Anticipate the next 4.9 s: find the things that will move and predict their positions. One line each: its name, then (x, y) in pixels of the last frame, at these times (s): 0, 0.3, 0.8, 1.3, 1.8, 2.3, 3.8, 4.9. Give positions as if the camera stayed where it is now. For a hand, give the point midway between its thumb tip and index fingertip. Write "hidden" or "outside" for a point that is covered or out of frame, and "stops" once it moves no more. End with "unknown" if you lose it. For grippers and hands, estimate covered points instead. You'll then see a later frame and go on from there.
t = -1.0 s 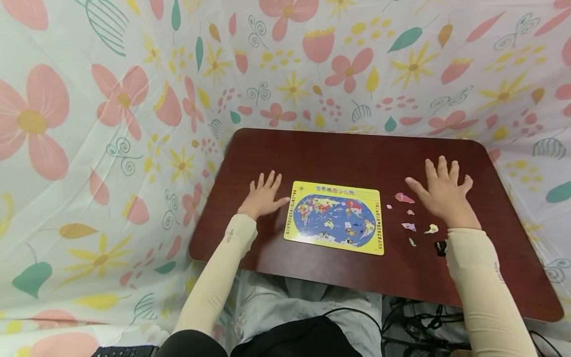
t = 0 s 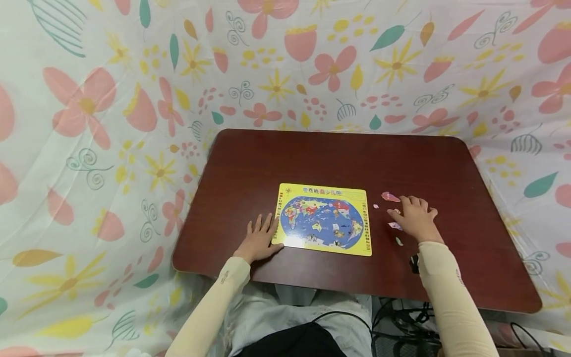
large pink puzzle piece: (390, 196) (390, 196) (388, 196) (386, 197) (387, 198) (389, 192) (341, 204) (341, 205)
right hand: (404, 203) (399, 207) (399, 197) (396, 197) (397, 198) (399, 194) (350, 204) (346, 204)

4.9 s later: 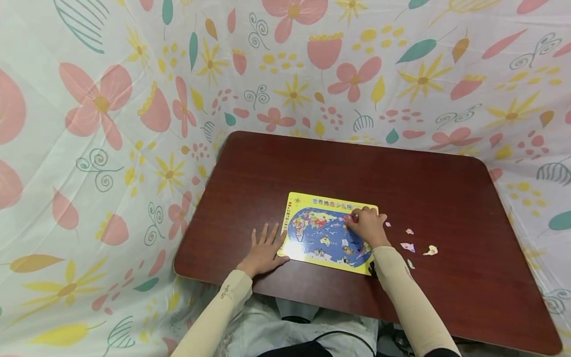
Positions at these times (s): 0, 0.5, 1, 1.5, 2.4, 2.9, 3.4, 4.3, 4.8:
tiny pale pink puzzle piece: (388, 224) (388, 224) (388, 224) (387, 224) (380, 218) (365, 217) (349, 217) (340, 218) (342, 218)
right hand: (357, 218) (359, 218) (394, 218) (397, 224) (390, 218) (370, 217) (355, 218) (348, 220) (348, 219)

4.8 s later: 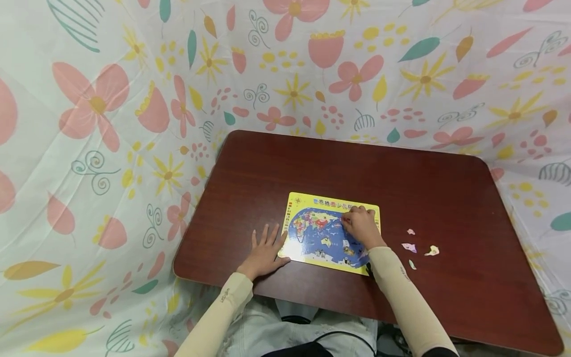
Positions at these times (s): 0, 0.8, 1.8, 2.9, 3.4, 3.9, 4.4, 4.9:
lilac puzzle piece: (410, 247) (410, 247) (410, 247) (410, 245) (401, 235) (385, 230) (370, 227) (357, 226)
right hand: (349, 220) (391, 220) (424, 246) (423, 247) (416, 237) (398, 232) (382, 229) (368, 228)

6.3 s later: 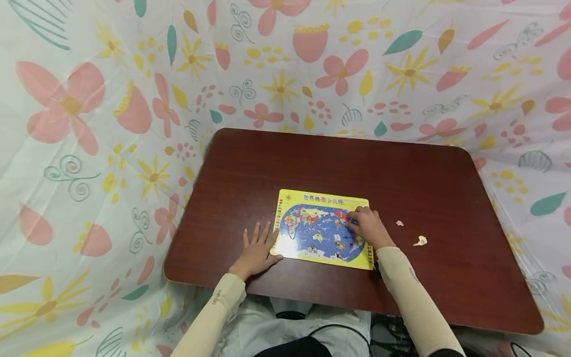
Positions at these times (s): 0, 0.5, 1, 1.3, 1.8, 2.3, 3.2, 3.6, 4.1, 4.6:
narrow pale green puzzle piece: (402, 254) (402, 254) (402, 254) (402, 254) (402, 253) (401, 252) (401, 253) (404, 247) (396, 229) (369, 222)
right hand: (355, 222) (384, 223) (406, 229) (414, 238) (414, 257) (415, 257) (414, 258) (415, 253) (408, 234) (382, 226)

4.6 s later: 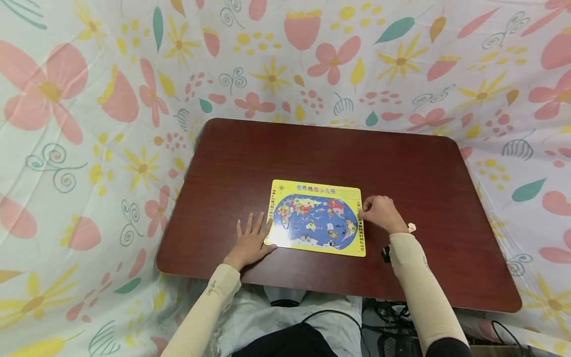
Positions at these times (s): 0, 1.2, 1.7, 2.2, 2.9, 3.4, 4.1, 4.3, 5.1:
narrow pale green puzzle piece: (360, 211) (338, 217) (339, 216) (340, 215) hidden hidden hidden hidden hidden
small pink puzzle piece: (390, 211) (390, 211) (390, 211) (390, 211) (390, 211) (390, 212) (390, 211) (389, 209) (367, 214)
right hand: (373, 215) (348, 219) (349, 217) (351, 215) (396, 211) (400, 212) (401, 212) (399, 210) (377, 216)

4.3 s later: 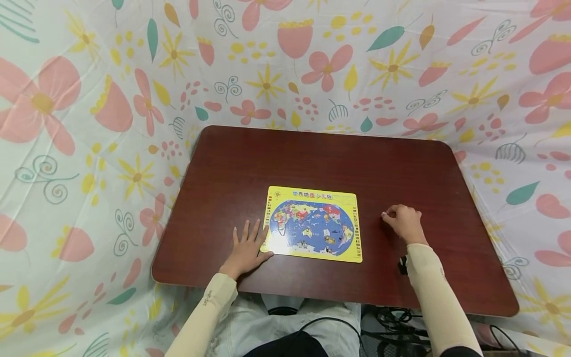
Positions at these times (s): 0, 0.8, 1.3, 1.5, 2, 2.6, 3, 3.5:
small pink puzzle piece: (385, 213) (362, 219) (346, 227) (345, 228) (345, 227) (345, 228) hidden hidden
right hand: (394, 215) (372, 220) (356, 229) (355, 229) (353, 228) (354, 228) (378, 224) (416, 232)

